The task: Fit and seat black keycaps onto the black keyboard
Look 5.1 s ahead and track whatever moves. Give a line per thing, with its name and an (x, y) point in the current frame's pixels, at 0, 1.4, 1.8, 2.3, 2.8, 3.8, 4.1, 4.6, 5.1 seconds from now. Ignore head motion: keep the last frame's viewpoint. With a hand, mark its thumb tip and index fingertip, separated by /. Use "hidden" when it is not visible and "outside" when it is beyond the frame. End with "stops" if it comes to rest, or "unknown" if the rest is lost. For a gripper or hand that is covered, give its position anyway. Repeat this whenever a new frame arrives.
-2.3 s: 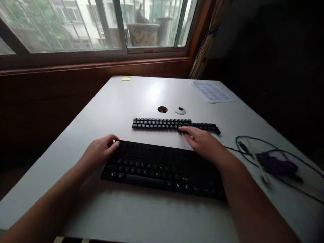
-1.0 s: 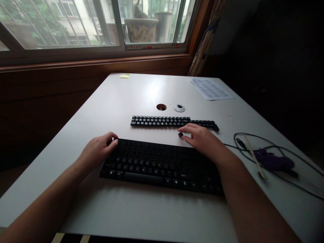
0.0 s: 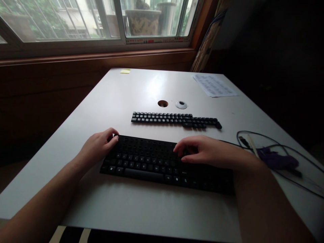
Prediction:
black keycap: (179, 155) (175, 161) (175, 162) hidden hidden hidden hidden hidden hidden
right hand: (184, 159)/(176, 154) (181, 165)/(174, 160) (180, 169)/(174, 160) (181, 159)/(174, 146) (179, 164)/(169, 145) (175, 166)/(172, 167) (175, 166)/(173, 168) (174, 166)/(171, 169) (175, 163)/(170, 168)

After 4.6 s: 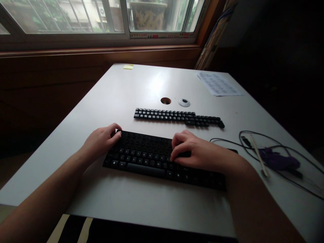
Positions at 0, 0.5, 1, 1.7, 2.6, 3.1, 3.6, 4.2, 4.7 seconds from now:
right hand: (176, 162)/(173, 165) (177, 159)/(173, 164) (181, 150)/(177, 154) (174, 156)/(180, 157) (174, 159)/(181, 159) (182, 158)/(179, 146) (180, 158)/(178, 146) (181, 158)/(179, 146) (181, 157)/(176, 141)

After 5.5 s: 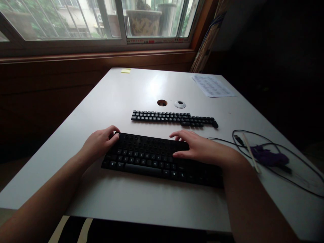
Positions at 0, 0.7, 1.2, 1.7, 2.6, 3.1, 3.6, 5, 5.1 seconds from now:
black keycap: (182, 124) (182, 124) (182, 124) (183, 125) (182, 133) (182, 143) (185, 160) stops
right hand: (175, 155)/(171, 140) (193, 127)/(190, 122) (190, 131)/(185, 125) (190, 130)/(186, 123) (184, 135)/(183, 135) (187, 146)/(183, 144) (191, 161)/(187, 159) (188, 160)/(185, 160) (187, 160)/(184, 160)

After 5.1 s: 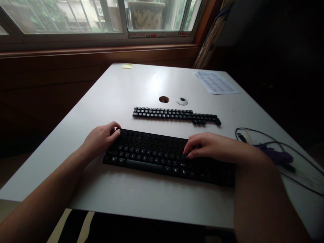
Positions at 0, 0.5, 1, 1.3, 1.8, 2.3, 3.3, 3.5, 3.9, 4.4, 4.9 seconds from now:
black keycap: (186, 157) (183, 155) (181, 155) (180, 151) (179, 148) (180, 147) (179, 143) (180, 141) (183, 137) stops
right hand: (189, 157)/(186, 157) (188, 156)/(181, 154) (187, 161)/(180, 154) (185, 156)/(178, 150) (183, 152)/(178, 148) (184, 149)/(180, 145) (183, 145)/(178, 143) (183, 144)/(179, 141) (184, 141)/(180, 138) stops

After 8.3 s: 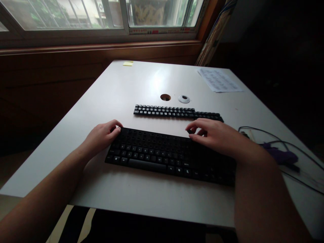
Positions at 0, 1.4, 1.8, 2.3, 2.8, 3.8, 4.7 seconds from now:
black keycap: (190, 132) (188, 134) (185, 140) (181, 142) (186, 135) (156, 135) (144, 140)
left hand: (120, 128)/(122, 129) (120, 128)/(122, 129) (120, 128)/(122, 129) (121, 128)/(123, 129) (121, 128)/(122, 129) (128, 132)/(128, 129) (137, 143)/(137, 137)
right hand: (193, 136)/(187, 133) (190, 138)/(185, 135) (187, 143)/(186, 141) (184, 144)/(183, 143) (189, 137)/(185, 135) (157, 140)/(163, 135) (148, 145)/(152, 143)

